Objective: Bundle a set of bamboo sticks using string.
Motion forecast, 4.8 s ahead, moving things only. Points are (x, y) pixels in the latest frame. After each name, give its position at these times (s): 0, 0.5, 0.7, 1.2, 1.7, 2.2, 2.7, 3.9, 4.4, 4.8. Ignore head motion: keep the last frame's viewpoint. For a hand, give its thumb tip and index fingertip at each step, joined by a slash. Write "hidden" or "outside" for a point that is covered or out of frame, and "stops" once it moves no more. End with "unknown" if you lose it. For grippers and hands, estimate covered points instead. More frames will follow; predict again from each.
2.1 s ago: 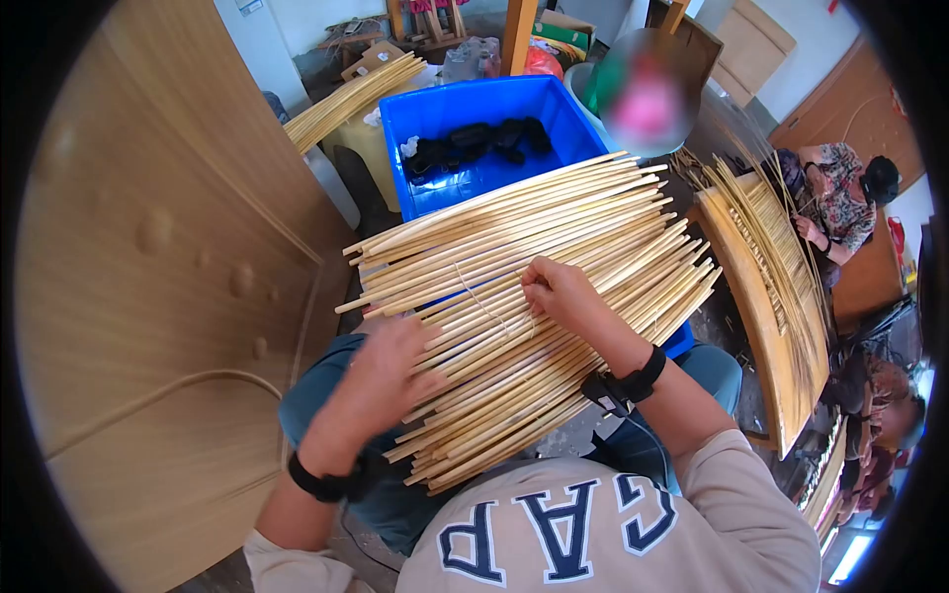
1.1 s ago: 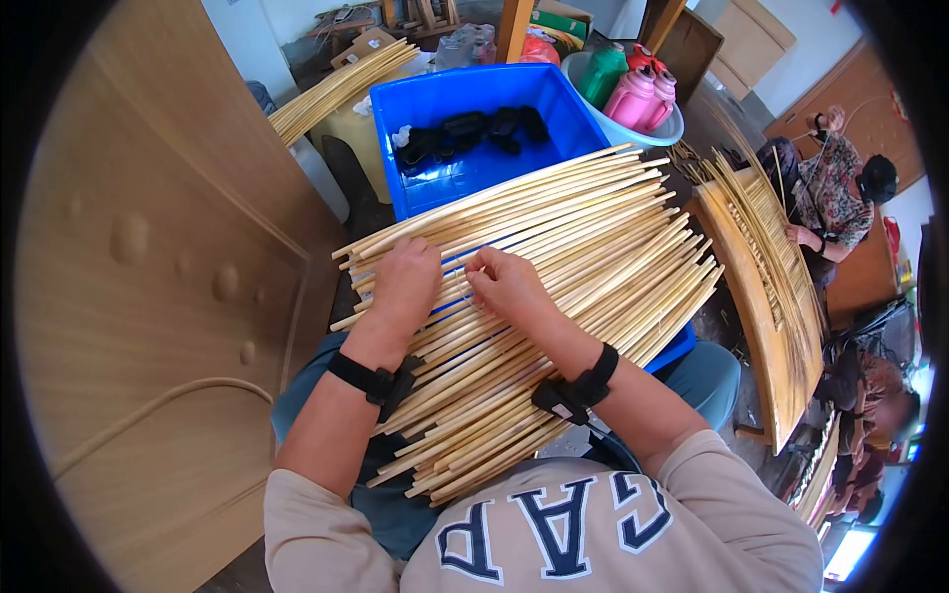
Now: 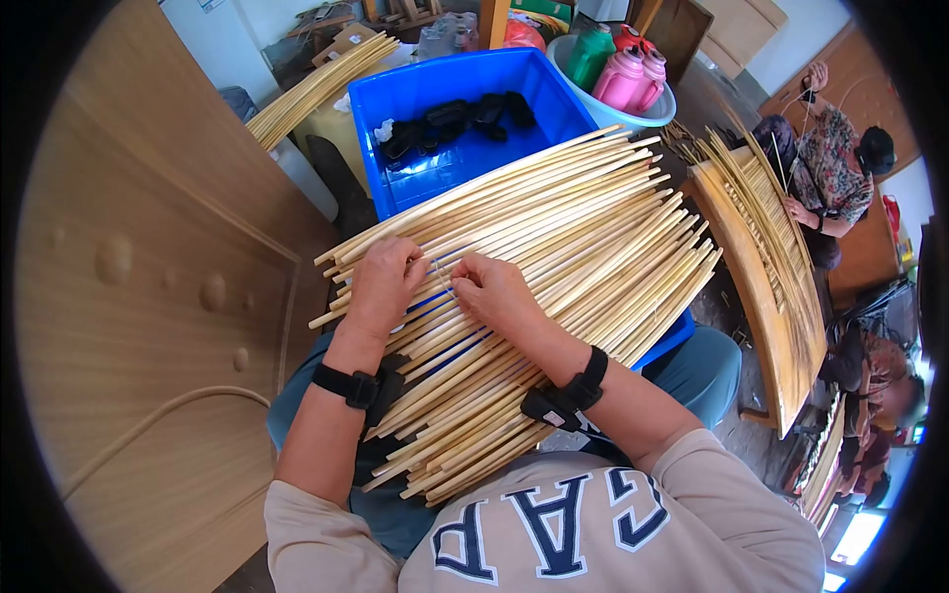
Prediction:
bundle of bamboo sticks: (512, 294) (515, 295) (511, 297) (514, 295) (516, 293) (519, 297) (520, 299) (514, 323) (504, 324) (504, 327)
needle threaded with thin string: (442, 277) (442, 277) (442, 278) (444, 273) (445, 276) (447, 280) (449, 282) (471, 294) (461, 283) (450, 281)
left hand: (425, 258)/(415, 256) (425, 255)/(416, 257) (424, 256)/(415, 257) (427, 256)/(418, 255) (427, 256)/(420, 255) (432, 263)/(425, 263) (438, 268)/(433, 263) (439, 282)/(433, 280) (436, 274)/(429, 268) (433, 277)/(426, 272)

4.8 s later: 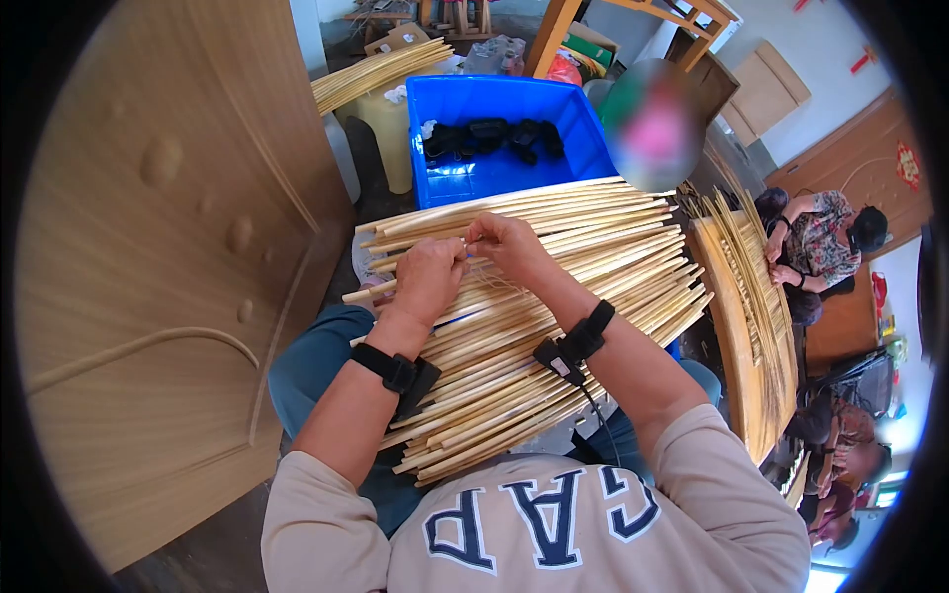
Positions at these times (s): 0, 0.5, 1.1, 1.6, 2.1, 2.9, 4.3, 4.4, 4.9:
bundle of bamboo sticks: (519, 316) (526, 317) (534, 314) (532, 305) (535, 300) (535, 299) (538, 305) (536, 306) (532, 310)
needle threaded with thin string: (477, 267) (496, 243) (612, 204) (511, 249) (482, 261) stops
right hand: (469, 239)/(473, 236) (528, 176)/(530, 179) (653, 164)/(652, 166) (527, 224)/(524, 224) (489, 263)/(488, 270) (487, 266)/(484, 272) (488, 255)/(498, 259) (488, 253)/(500, 255) (486, 245)/(489, 242)

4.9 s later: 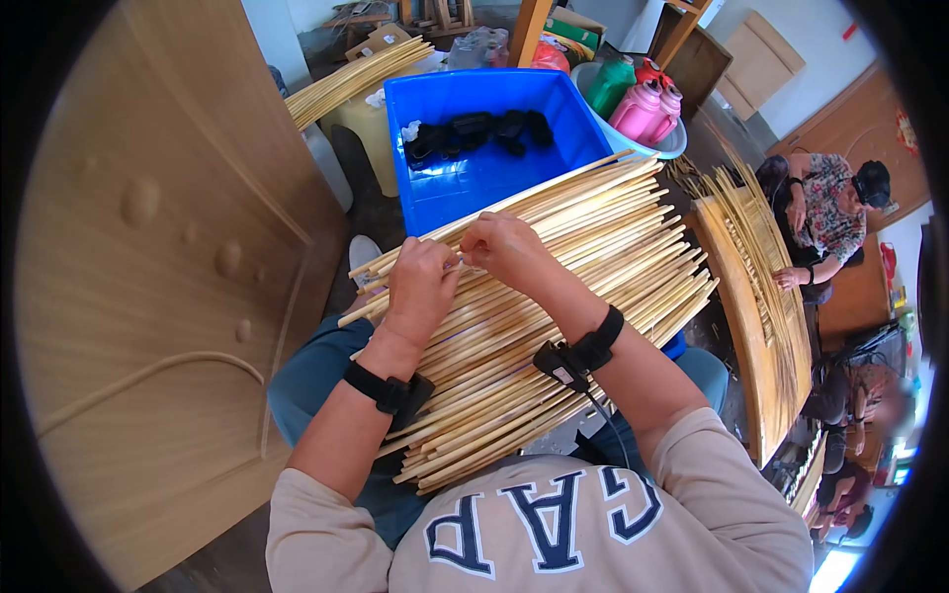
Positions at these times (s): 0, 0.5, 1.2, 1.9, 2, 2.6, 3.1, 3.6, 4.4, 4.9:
bundle of bamboo sticks: (522, 311) (518, 314) (513, 312) (519, 310) (519, 310) (518, 287) (528, 295) (538, 325) (549, 322) (548, 285)
needle threaded with thin string: (461, 267) (462, 265) (461, 244) (570, 207) (579, 222) (526, 291) (536, 276) (535, 292) (560, 302) (569, 241)
left hand: (451, 267)/(451, 259) (449, 270)/(450, 260) (452, 274)/(447, 260) (448, 273)/(446, 255) (445, 273)/(442, 259) (436, 286)/(437, 280) (439, 268)/(436, 250) (478, 477)/(497, 417) (459, 453)/(491, 410) (408, 348)/(448, 294)
right hand: (470, 247)/(473, 244) (469, 259)/(470, 249) (463, 202)/(465, 209) (612, 168)/(608, 170) (624, 183)/(620, 185) (594, 326)/(597, 326) (592, 269)/(598, 261) (595, 273)/(596, 268) (615, 282)/(613, 280) (587, 202)/(581, 204)

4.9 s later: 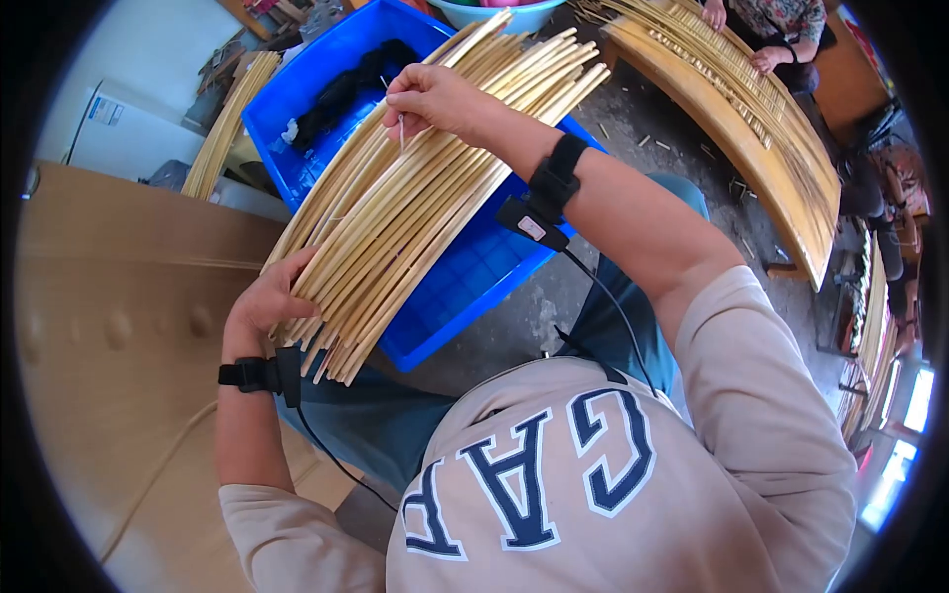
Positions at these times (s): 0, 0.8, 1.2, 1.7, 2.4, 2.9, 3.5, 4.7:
bundle of bamboo sticks: (423, 185) (414, 193) (409, 204) (387, 208) (397, 209) (409, 215) stops
needle threaded with thin string: (400, 136) (403, 134) (408, 128) (351, 140) (379, 165) (308, 194) (344, 234) hidden
left hand: (314, 308)/(333, 245) (317, 311)/(338, 257) (333, 354)/(345, 284) (355, 337)/(359, 286) (394, 356)/(383, 283) (325, 232)/(323, 228) stops
right hand: (391, 93)/(392, 97) (387, 99)/(388, 102) (382, 85)/(383, 91) (340, 84)/(343, 92) (361, 115)/(363, 116) (286, 147)/(293, 151) (354, 223)/(361, 224) unknown

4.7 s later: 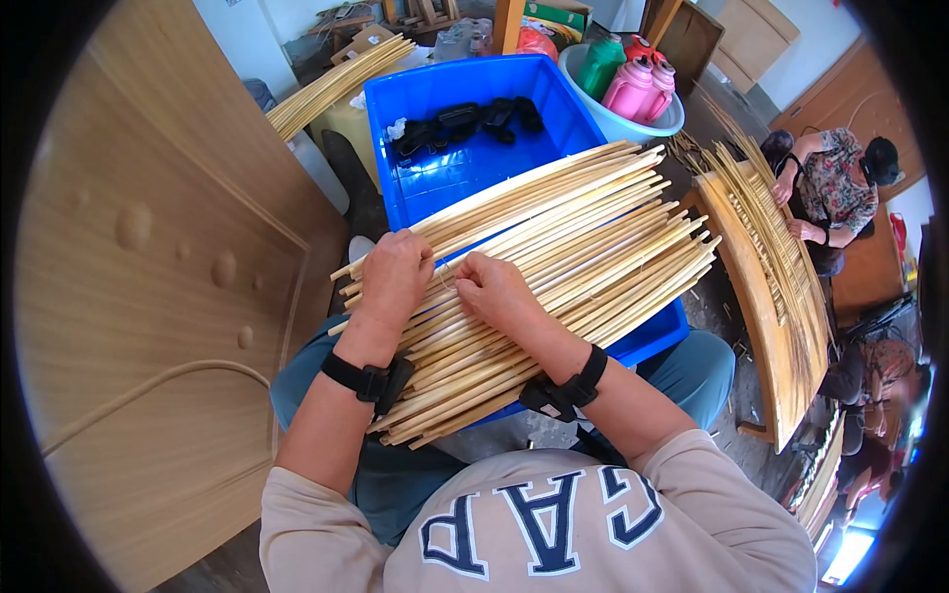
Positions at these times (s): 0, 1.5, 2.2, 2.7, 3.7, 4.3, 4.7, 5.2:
needle threaded with thin string: hidden (451, 276) (457, 281) (445, 267) (529, 201) (454, 257) stops
left hand: (426, 257)/(424, 254) (434, 257)/(435, 255) (437, 274)/(440, 268) (432, 274)/(428, 266) (427, 264)/(428, 260) (419, 254)/(416, 250) (419, 251)/(420, 246) (421, 256)/(425, 246)

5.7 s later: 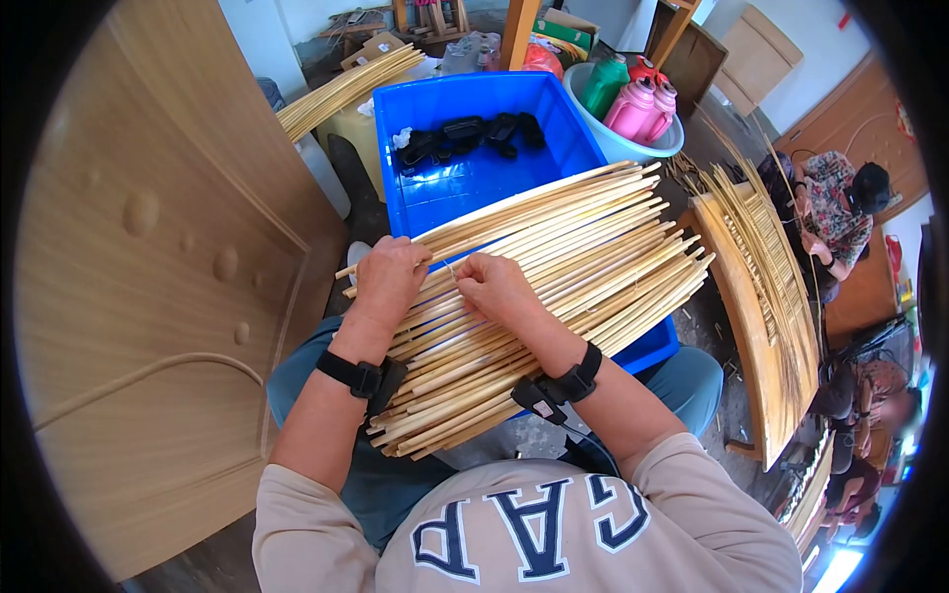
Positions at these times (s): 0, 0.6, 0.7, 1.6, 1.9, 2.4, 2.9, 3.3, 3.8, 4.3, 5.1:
needle threaded with thin string: (452, 273) (453, 275) (453, 275) (455, 277) (450, 268) (441, 268) (509, 203) (513, 231) (451, 255) (448, 259) (451, 264)
right hand: (462, 278)/(461, 283) (459, 277)/(462, 279) (459, 276)/(463, 277) (467, 266)/(473, 259) (455, 253)/(459, 253) (441, 250)/(444, 247) (553, 152)/(548, 157) (550, 189)/(550, 189) (458, 234)/(458, 234) (458, 263)/(457, 269) (464, 269)/(459, 274)

